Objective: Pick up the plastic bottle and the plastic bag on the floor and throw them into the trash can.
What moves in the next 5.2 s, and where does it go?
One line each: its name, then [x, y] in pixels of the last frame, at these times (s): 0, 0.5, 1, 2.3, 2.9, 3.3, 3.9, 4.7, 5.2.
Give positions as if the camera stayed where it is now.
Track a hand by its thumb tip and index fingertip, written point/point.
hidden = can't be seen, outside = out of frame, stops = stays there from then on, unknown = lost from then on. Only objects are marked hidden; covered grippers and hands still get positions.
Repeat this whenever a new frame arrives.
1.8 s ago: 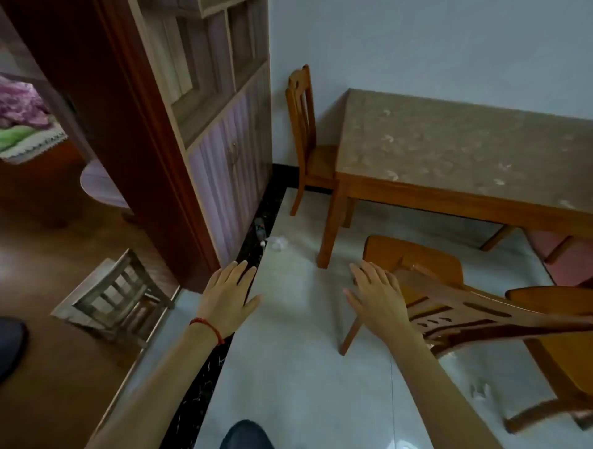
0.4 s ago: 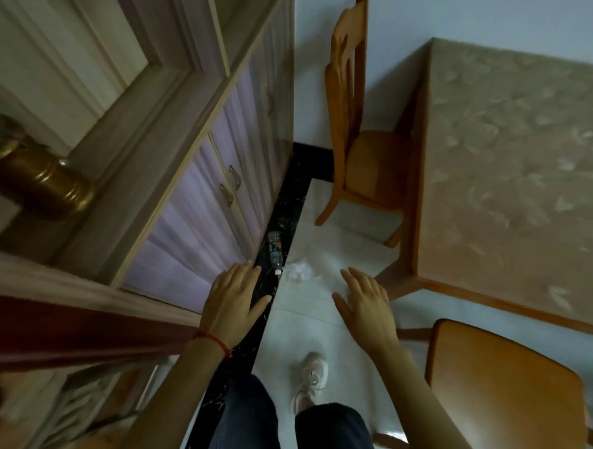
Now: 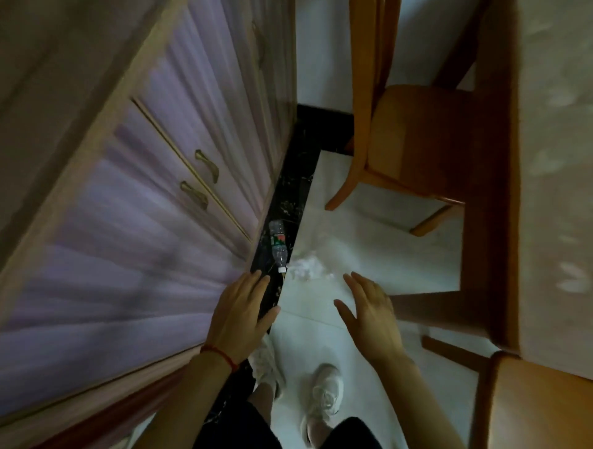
clear plastic bottle with green label: [279, 244] [279, 244] [279, 244] [280, 244] [293, 249] [287, 260] [299, 290] outside outside
thin translucent plastic bag: [309, 268] [309, 268] [309, 268] [308, 274] [318, 275] [325, 284] [371, 329] outside outside
left hand: [280, 295]/[264, 286] [283, 271]/[273, 263] [281, 274]/[272, 265] [287, 249]/[276, 234] [299, 261]/[289, 242] [296, 276]/[283, 251] [319, 321]/[293, 274] outside outside
right hand: [336, 302]/[346, 277] [304, 272]/[309, 259] [290, 268]/[289, 257] [310, 260]/[311, 261] [321, 259]/[322, 260] [331, 261]/[332, 263] [384, 300]/[388, 298] outside outside

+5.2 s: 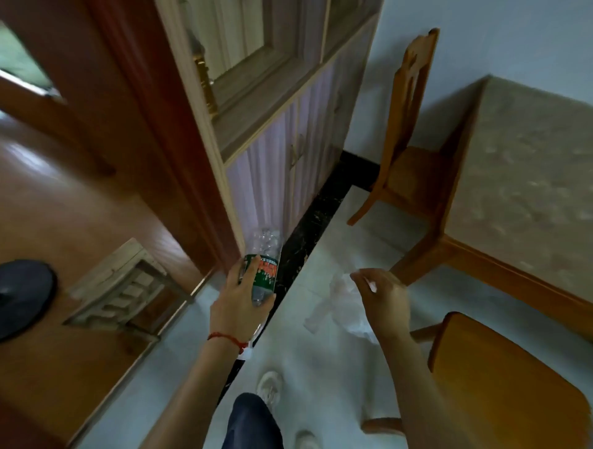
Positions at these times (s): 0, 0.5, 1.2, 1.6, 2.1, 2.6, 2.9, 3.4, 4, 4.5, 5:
clear plastic bottle with green label: [261, 273] [174, 370] outside outside outside outside outside outside outside stops
thin translucent plastic bag: [347, 305] [282, 343] outside outside outside outside outside outside outside outside outside
left hand: [273, 292]/[253, 256] [179, 446]/[136, 411] outside unknown
right hand: [357, 274]/[355, 272] [264, 355]/[271, 358] outside unknown

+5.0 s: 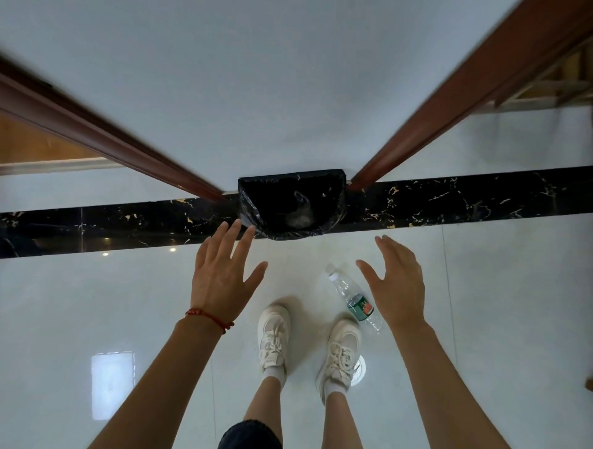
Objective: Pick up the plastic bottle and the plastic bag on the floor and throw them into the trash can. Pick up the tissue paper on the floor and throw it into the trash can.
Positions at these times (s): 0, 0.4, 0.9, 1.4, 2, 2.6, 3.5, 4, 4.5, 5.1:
clear plastic bottle with green label: [356, 301] [356, 301] [348, 297] [339, 271] [286, 198] [302, 210] hidden hidden hidden hidden
left hand: [265, 259]/[249, 234] [311, 278]/[299, 257] [306, 292]/[299, 275] [282, 291]/[268, 269] [243, 252]/[229, 230] [263, 280]/[241, 246] unknown
right hand: [359, 259]/[378, 239] [361, 295]/[373, 279] [339, 300]/[352, 279] [323, 280]/[338, 244] [280, 215]/[278, 171] [346, 279]/[369, 236] unknown

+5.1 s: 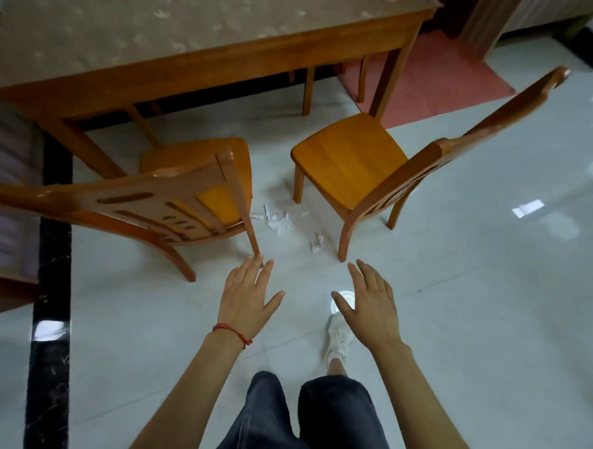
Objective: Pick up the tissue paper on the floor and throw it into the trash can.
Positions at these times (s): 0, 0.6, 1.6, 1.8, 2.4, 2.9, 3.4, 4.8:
small crumpled white tissue: [317, 243] [317, 243] [317, 243] [317, 243] [306, 243] [307, 243] [307, 248] [330, 229]
large crumpled white tissue: [281, 223] [281, 223] [281, 223] [281, 223] [281, 223] [282, 223] [287, 238] [293, 234]
left hand: [281, 289]/[265, 272] [308, 225]/[294, 218] [297, 247]/[289, 242] [300, 250]/[291, 244] [294, 238]/[287, 233] [290, 229]/[285, 221] [289, 240]/[288, 240] [295, 235]/[291, 238]
right hand: [333, 287]/[350, 270] [333, 224]/[340, 208] [315, 238]/[323, 232] [316, 239]/[322, 233] [309, 237]/[308, 236] [311, 238]/[310, 236] [311, 242]/[310, 240] [328, 219]/[327, 214]

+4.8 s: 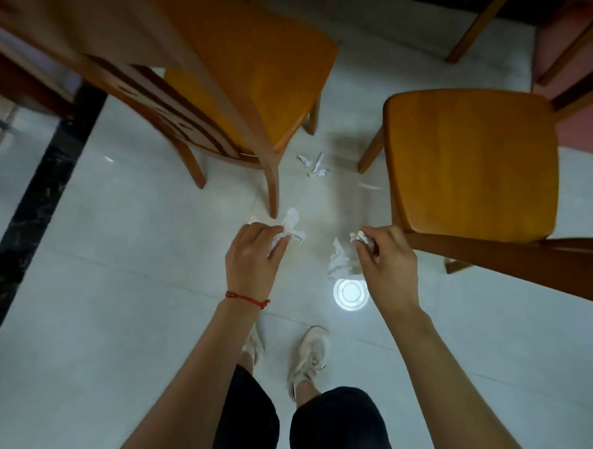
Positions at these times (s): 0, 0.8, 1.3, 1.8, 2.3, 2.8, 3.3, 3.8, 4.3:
small crumpled white tissue: [345, 259] outside outside outside outside outside outside outside outside
large crumpled white tissue: [285, 229] outside outside outside outside outside outside outside outside
left hand: [286, 233]/[280, 231] outside outside outside outside outside outside outside outside
right hand: [356, 240]/[360, 231] outside outside outside outside outside outside outside outside

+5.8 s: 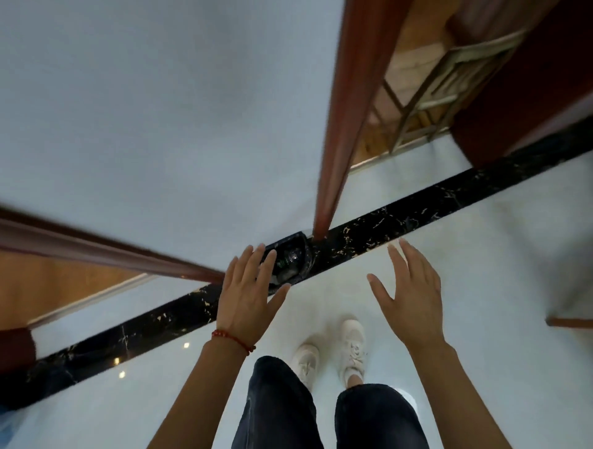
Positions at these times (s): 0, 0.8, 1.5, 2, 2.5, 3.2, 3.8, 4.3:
left hand: [288, 276]/[270, 256] outside outside outside outside outside outside outside
right hand: [372, 272]/[390, 248] outside outside unknown

